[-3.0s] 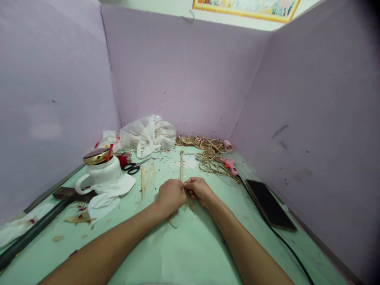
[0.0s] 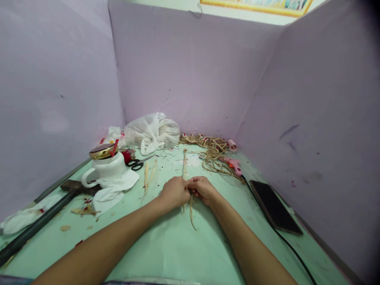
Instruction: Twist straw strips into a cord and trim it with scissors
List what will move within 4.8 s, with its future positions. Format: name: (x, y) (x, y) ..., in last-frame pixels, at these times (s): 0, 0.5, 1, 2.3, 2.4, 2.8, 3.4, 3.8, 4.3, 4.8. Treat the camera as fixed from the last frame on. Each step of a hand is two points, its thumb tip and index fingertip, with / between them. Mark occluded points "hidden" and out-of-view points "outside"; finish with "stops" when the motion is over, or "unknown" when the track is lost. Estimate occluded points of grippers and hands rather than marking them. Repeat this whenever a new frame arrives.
flat straw strip: (153, 174) (153, 174) (153, 174) (153, 174) (153, 174) (153, 174) (153, 174) (150, 179) (166, 194) (164, 196)
left hand: (185, 194)/(185, 197) (185, 186)/(186, 189) (185, 188)/(182, 188) (183, 188)/(181, 188) (183, 188)/(181, 188) (182, 188)/(180, 190) (159, 163)/(160, 162) (153, 168)/(152, 168) (173, 192)/(171, 193) (179, 187)/(178, 189)

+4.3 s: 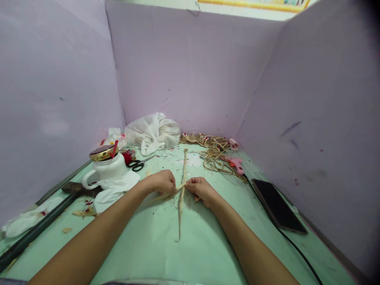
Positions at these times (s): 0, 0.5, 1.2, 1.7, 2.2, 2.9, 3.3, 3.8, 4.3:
flat straw strip: (167, 195) (165, 197) (164, 204) (183, 214) (189, 216) (211, 212) (202, 211) (202, 209) (202, 207)
left hand: (174, 192)/(172, 193) (180, 187)/(179, 189) (181, 187)/(180, 186) (183, 188)/(183, 188) (185, 187)/(185, 189) (185, 188)/(183, 189) (185, 190)/(181, 186) (182, 187)/(177, 184) (185, 188)/(183, 189)
right hand: (185, 187)/(188, 188) (185, 186)/(187, 188) (185, 187)/(187, 188) (187, 188)/(188, 188) (187, 185)/(188, 186) (187, 188)/(187, 190) (189, 189)/(190, 190) (187, 192)/(184, 195) (191, 186)/(191, 187)

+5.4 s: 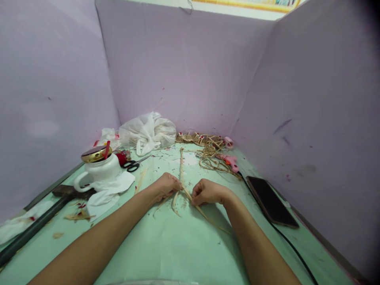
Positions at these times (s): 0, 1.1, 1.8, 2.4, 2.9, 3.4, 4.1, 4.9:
flat straw strip: (141, 180) (141, 180) (141, 180) (141, 180) (141, 180) (141, 180) (141, 180) (138, 187)
left hand: (184, 188)/(178, 188) (175, 189)/(175, 190) (180, 183)/(178, 187) (180, 189)/(175, 188) (179, 188)/(175, 186) (179, 188)/(177, 188) (176, 190)/(176, 192) (142, 170)/(142, 169)
right hand: (194, 206)/(195, 205) (181, 186)/(183, 189) (181, 186)/(183, 187) (183, 188)/(184, 189) (182, 194)/(181, 197) (181, 188)/(181, 189) stops

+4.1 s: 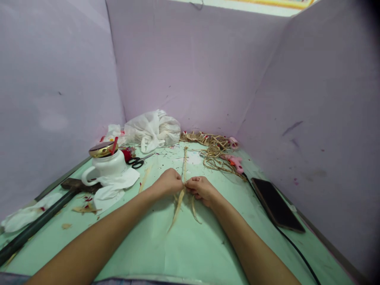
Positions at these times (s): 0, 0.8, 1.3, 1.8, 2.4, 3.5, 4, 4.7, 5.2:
flat straw strip: (144, 179) (142, 183) (152, 193) (167, 193) (161, 203) (162, 207) (162, 207) (167, 213) (173, 217)
left hand: (180, 188)/(180, 190) (147, 167)/(147, 166) (168, 174)/(168, 173) (176, 183)/(176, 186) (180, 184)/(176, 185) (180, 184)/(179, 185) (180, 184)/(179, 185) (182, 185)/(180, 187) (181, 187)/(179, 188)

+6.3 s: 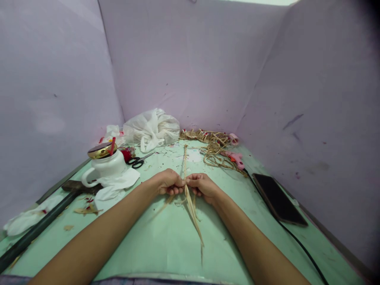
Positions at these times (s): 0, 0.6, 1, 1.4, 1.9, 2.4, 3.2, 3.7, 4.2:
flat straw strip: (194, 216) (206, 212) (205, 212) (206, 214) (207, 214) hidden hidden hidden hidden
left hand: (186, 186)/(182, 188) (184, 184)/(183, 187) (187, 185)/(182, 185) (187, 185)/(182, 184) (187, 186)/(182, 185) (184, 185)/(180, 183) (185, 185)/(183, 186) (180, 187)/(179, 189) (189, 193)/(186, 195)
right hand: (185, 183)/(186, 185) (188, 188)/(187, 185) (188, 189)/(189, 184) (189, 190)/(191, 184) (191, 191)/(192, 186) (189, 193)/(186, 196) (186, 184)/(186, 188) stops

